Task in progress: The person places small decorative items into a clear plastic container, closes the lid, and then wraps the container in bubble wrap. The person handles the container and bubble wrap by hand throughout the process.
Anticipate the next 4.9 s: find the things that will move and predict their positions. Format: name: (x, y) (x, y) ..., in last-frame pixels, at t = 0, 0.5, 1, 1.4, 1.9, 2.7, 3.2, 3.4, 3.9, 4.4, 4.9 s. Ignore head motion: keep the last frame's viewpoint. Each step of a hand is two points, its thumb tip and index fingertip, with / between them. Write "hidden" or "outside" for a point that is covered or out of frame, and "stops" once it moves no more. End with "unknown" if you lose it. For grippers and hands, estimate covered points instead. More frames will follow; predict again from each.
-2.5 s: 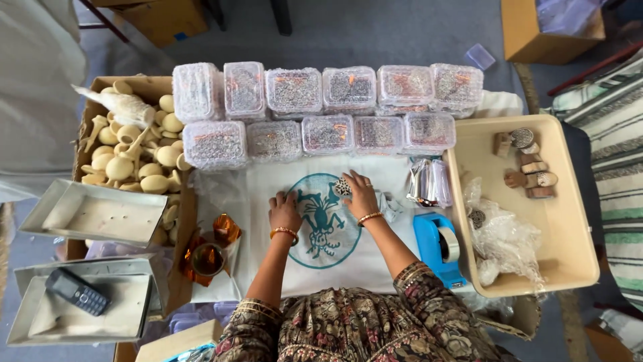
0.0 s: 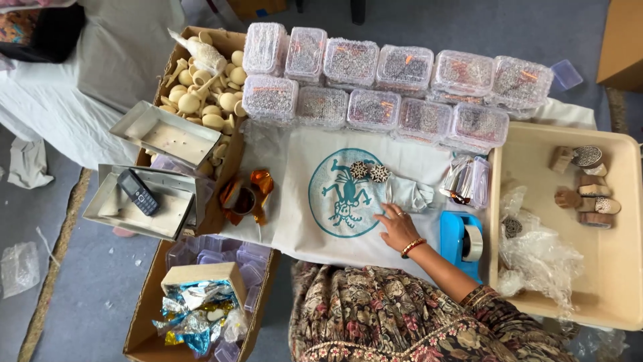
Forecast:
clear plastic hinged container: hidden hidden hidden hidden hidden hidden (264, 281) (305, 220) (344, 185) (344, 186) (350, 179)
right hand: (383, 232)/(376, 215) (383, 234)/(377, 219) (361, 236)/(353, 220) (323, 247)/(313, 222) (331, 243)/(321, 221) (350, 257)/(338, 230) (347, 231)/(343, 221) (361, 212)/(358, 202) (379, 216)/(379, 201) (352, 211)/(350, 178) (357, 187)/(357, 170)

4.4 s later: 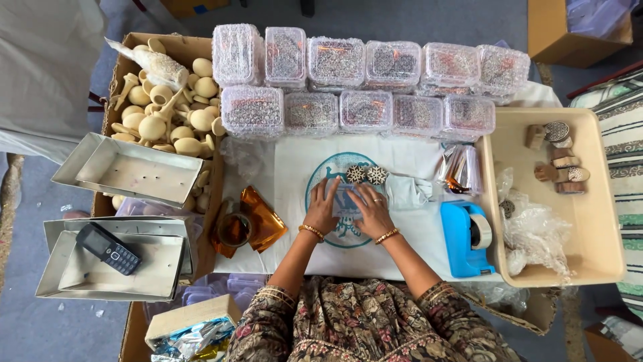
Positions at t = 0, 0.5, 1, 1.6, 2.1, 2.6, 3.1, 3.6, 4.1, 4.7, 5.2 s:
clear plastic hinged container: (345, 199) (349, 191) (345, 180) (337, 181) (336, 182) (341, 184) (343, 188) (343, 190) stops
round carved wooden stamp block: (356, 174) (356, 174) (356, 174) (365, 166) (375, 158) stops
round carved wooden stamp block: (377, 175) (377, 175) (377, 175) (388, 166) (399, 158) (392, 163) stops
small white wiping cloth: (409, 192) (409, 192) (409, 192) (409, 192) (409, 192) (407, 188) (406, 190) (403, 184) (347, 186) (349, 185) (333, 205)
left hand: (336, 219)/(337, 177) (341, 219)/(319, 173) (341, 224)/(330, 178) (340, 222)/(320, 180) (339, 222)/(320, 179) (343, 213)/(327, 179) (336, 206)/(326, 181) (339, 211)/(326, 181) (337, 212)/(323, 179) stops
right hand: (354, 223)/(351, 190) (358, 200)/(356, 181) (377, 173)/(382, 152) (360, 184)/(357, 168) (376, 170)/(367, 152) (390, 195)/(415, 173) (405, 195)/(422, 186) (395, 195)/(398, 179) (348, 190)/(343, 182) (350, 188)/(346, 184) (336, 200)/(329, 196)

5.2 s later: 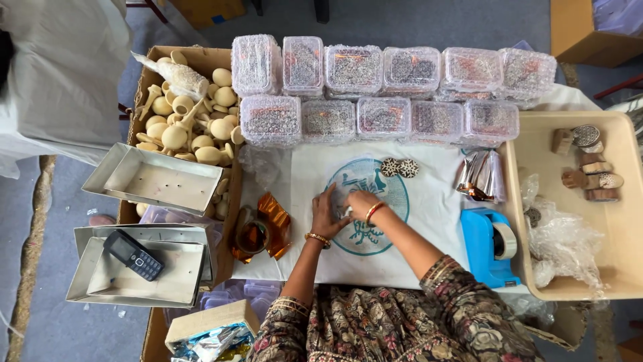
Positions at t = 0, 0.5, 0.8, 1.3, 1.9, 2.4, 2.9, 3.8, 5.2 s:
small white wiping cloth: (348, 211) (352, 194) (352, 196) (352, 187) (351, 197) (353, 200) (342, 214) (353, 174) (362, 176)
left hand: (352, 219)/(334, 183) (352, 220)/(334, 183) (352, 219)/(334, 184) (352, 219)/(334, 184) (351, 221)/(331, 183) (350, 221)/(331, 182) (350, 228)/(332, 183) (350, 240)/(341, 204) (351, 242)/(344, 208)
right hand: (350, 206)/(343, 202) (356, 206)/(353, 195) (358, 201)/(352, 196) (359, 190)/(355, 188) (350, 212)/(348, 212) (358, 201)/(352, 197) (349, 216)/(342, 210) (357, 184)/(344, 182) (367, 186)/(355, 184)

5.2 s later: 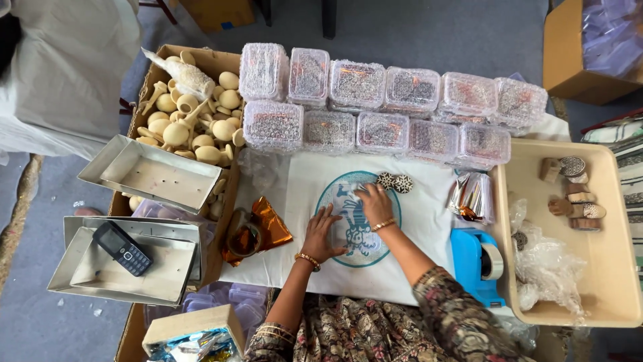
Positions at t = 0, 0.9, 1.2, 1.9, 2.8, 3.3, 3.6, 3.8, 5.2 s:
clear plastic hinged container: (347, 206) (348, 210) (350, 212) (358, 219) (348, 207) (334, 194) (344, 194) (358, 201) (368, 229)
small white wiping cloth: (360, 188) (336, 209) (362, 206) (381, 213) (337, 194) (353, 211) (374, 193) (377, 177) (386, 202)
left hand: (345, 253)/(340, 218) (346, 255)/(340, 220) (346, 255)/(341, 220) (351, 250)/(362, 242) (337, 198)/(348, 194) (317, 199)/(326, 194) (331, 206)/(339, 206) (353, 216)/(357, 197) (367, 263)/(369, 212)
right hand: (363, 199)/(353, 195) (346, 203)/(336, 200) (371, 208)/(361, 205) (382, 215)/(385, 206) (360, 208)/(347, 194) (359, 230)/(360, 208) (375, 203)/(377, 181) (386, 184)/(375, 172) (388, 206)/(385, 191)

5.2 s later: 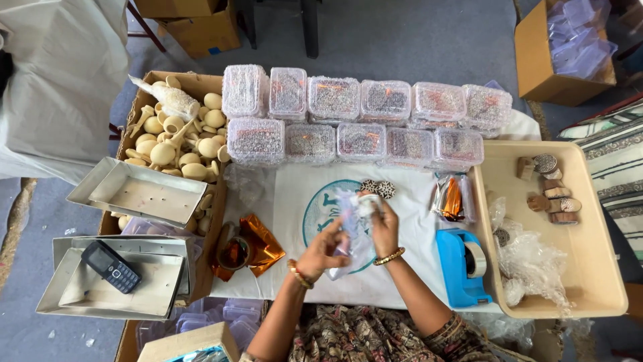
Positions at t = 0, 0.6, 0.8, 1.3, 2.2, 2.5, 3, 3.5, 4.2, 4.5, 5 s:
clear plastic hinged container: (350, 231) (360, 235) (354, 231) (352, 219) (348, 215) (338, 208) (340, 203) stops
small white wiping cloth: (367, 205) (354, 205) (347, 195) (400, 211) (411, 217) stops
orange foil sheet: (263, 243) (263, 243) (263, 243) (263, 243) (263, 243) (263, 243) (250, 234) (246, 231) (283, 216) (317, 229) (337, 225)
left hand: (350, 265)/(350, 216) (364, 271)/(356, 216) (358, 269)/(358, 226) (353, 255)/(361, 217) (300, 261)/(298, 248) (253, 265)/(253, 258) (250, 267)/(247, 258) (260, 267)/(255, 253) (267, 255)/(257, 242) (293, 228)/(289, 213) (330, 232)/(332, 218)
right hand: (368, 208)/(364, 195) (359, 211)/(349, 192) (350, 218)/(339, 197) (398, 208)/(398, 196) (336, 246)/(332, 240) (323, 241)/(309, 229) (251, 233)/(253, 218) (247, 236)/(254, 228) (290, 220)/(293, 221) (324, 225)/(328, 223) (349, 229)/(351, 218)

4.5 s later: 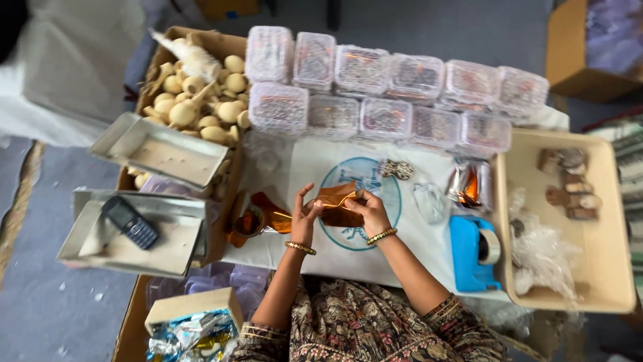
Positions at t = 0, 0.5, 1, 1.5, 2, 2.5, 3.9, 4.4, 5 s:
round carved wooden stamp block: (388, 168) (388, 168) (388, 168) (388, 168) (388, 168) (388, 168) (388, 168) (393, 170) (349, 190)
round carved wooden stamp block: (403, 170) (403, 170) (403, 170) (403, 170) (403, 170) (403, 170) (368, 190) (375, 189) (375, 189)
orange foil sheet: (340, 204) (363, 202) (368, 204) (358, 197) (364, 191) (363, 187) (354, 181) (360, 189) (360, 189)
left hand: (317, 201)/(314, 186) (354, 209)/(358, 195) (355, 204)/(354, 199) (347, 193)/(342, 180) (354, 201)/(356, 195) (353, 202)/(355, 190) (356, 200)/(358, 190) (347, 200)/(351, 183) (339, 204)/(335, 183)
right hand: (347, 201)/(352, 199) (374, 207)/(377, 197) (378, 205)/(382, 199) (369, 190)/(372, 191) (366, 186)/(371, 180) (364, 205)/(365, 196) (363, 198)/(367, 177) (389, 176)/(394, 154) (355, 197)/(355, 174)

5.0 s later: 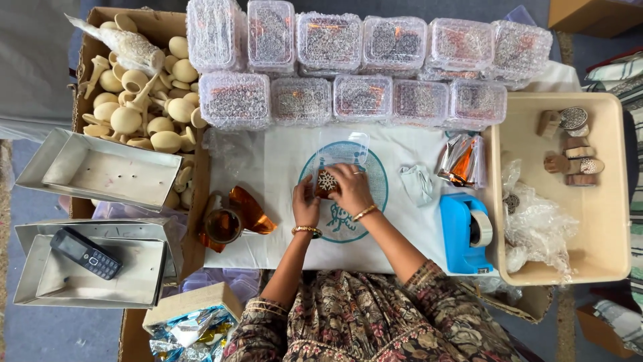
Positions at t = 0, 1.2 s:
clear plastic hinged container: (340, 166) (343, 181)
left hand: (317, 198)/(310, 176) (333, 213)/(332, 187)
right hand: (333, 191)/(330, 166) (351, 221)/(358, 192)

